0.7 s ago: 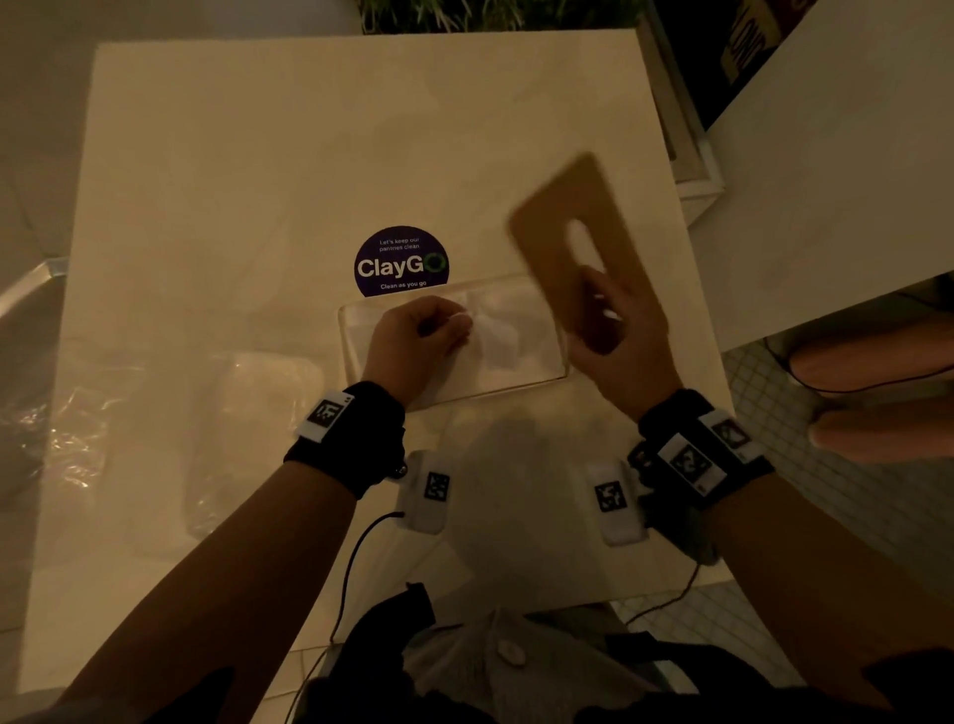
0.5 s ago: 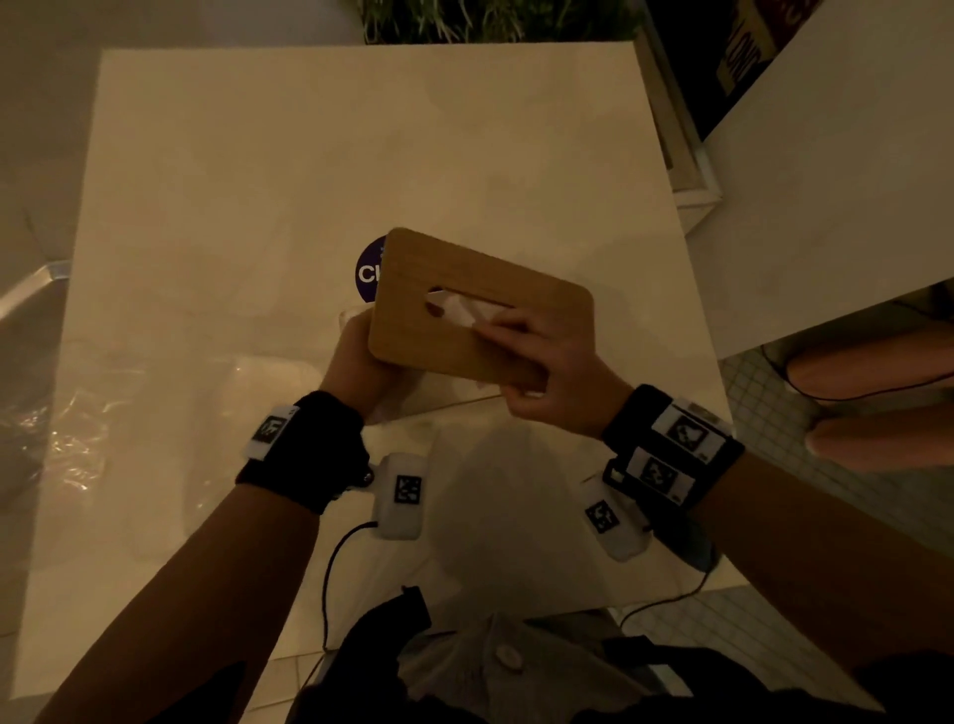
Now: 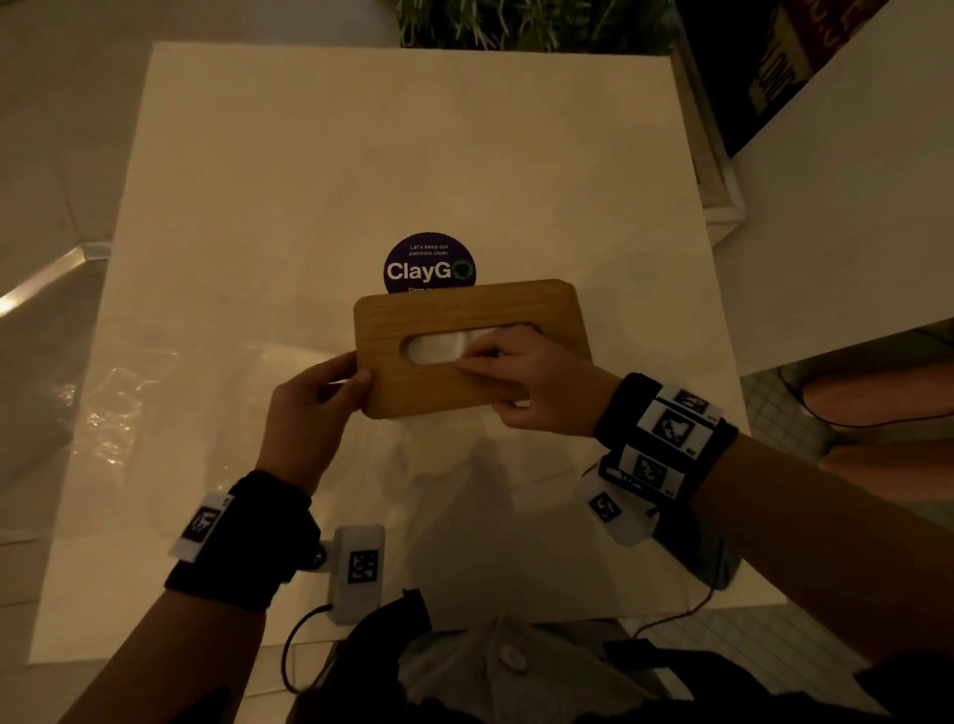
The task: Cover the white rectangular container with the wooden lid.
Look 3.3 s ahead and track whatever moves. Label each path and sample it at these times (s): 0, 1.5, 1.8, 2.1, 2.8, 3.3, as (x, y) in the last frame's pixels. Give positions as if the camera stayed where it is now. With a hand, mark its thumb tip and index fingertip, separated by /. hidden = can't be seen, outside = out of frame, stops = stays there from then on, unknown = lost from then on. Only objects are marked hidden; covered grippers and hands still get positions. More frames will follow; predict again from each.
white tissue: (450, 346) (450, 346) (450, 346) (450, 346) (464, 332) (492, 321)
left hand: (364, 371)/(359, 345) (379, 306)/(387, 292) (380, 310)/(383, 292) (420, 344)/(421, 323) (458, 409)/(442, 365) (458, 409)/(443, 363)
right hand: (490, 396)/(462, 361) (549, 320)/(572, 271) (548, 314)/(571, 267) (545, 319)/(566, 265) (490, 331)/(482, 334) (522, 299)/(510, 297)

